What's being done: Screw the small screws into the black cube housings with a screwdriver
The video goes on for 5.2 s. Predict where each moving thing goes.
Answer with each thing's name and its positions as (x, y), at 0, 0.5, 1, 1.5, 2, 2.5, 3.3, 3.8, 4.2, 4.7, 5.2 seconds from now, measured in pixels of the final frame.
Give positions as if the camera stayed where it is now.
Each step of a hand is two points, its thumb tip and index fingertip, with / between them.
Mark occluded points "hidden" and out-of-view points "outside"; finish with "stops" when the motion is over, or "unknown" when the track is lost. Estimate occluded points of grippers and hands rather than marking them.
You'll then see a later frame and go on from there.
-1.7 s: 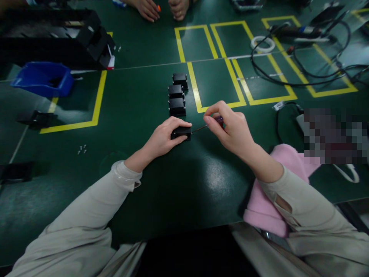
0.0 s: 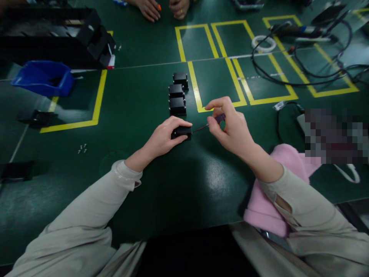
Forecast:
right hand: (209, 119)/(205, 112) (210, 120)/(205, 108) (210, 116)/(207, 110) (212, 110)/(212, 109) (210, 110)/(213, 110) stops

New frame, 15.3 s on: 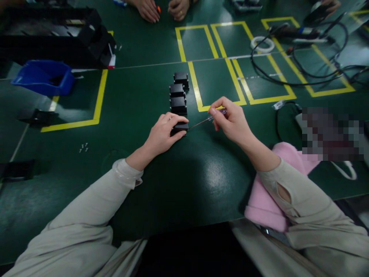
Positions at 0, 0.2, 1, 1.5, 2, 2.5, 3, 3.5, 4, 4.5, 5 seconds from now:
left hand: (184, 131)/(187, 123) (184, 132)/(187, 122) (184, 132)/(187, 122) (184, 131)/(187, 122) (184, 132)/(188, 122) (186, 133)/(190, 119) (187, 135)/(190, 115) (187, 135)/(189, 120) stops

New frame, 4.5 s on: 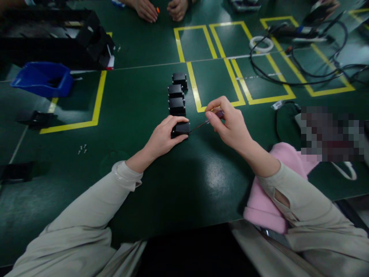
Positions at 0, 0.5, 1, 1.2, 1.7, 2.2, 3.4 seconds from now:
left hand: (186, 136)/(188, 122) (186, 136)/(188, 122) (186, 135)/(187, 122) (186, 135)/(187, 122) (187, 136)/(189, 122) (192, 139)/(192, 120) (191, 137)/(190, 133)
right hand: (207, 113)/(207, 115) (206, 114)/(206, 114) (208, 115)/(205, 113) (206, 115)/(205, 116) (208, 114)/(204, 110) (208, 116)/(204, 112) (196, 121)/(190, 116)

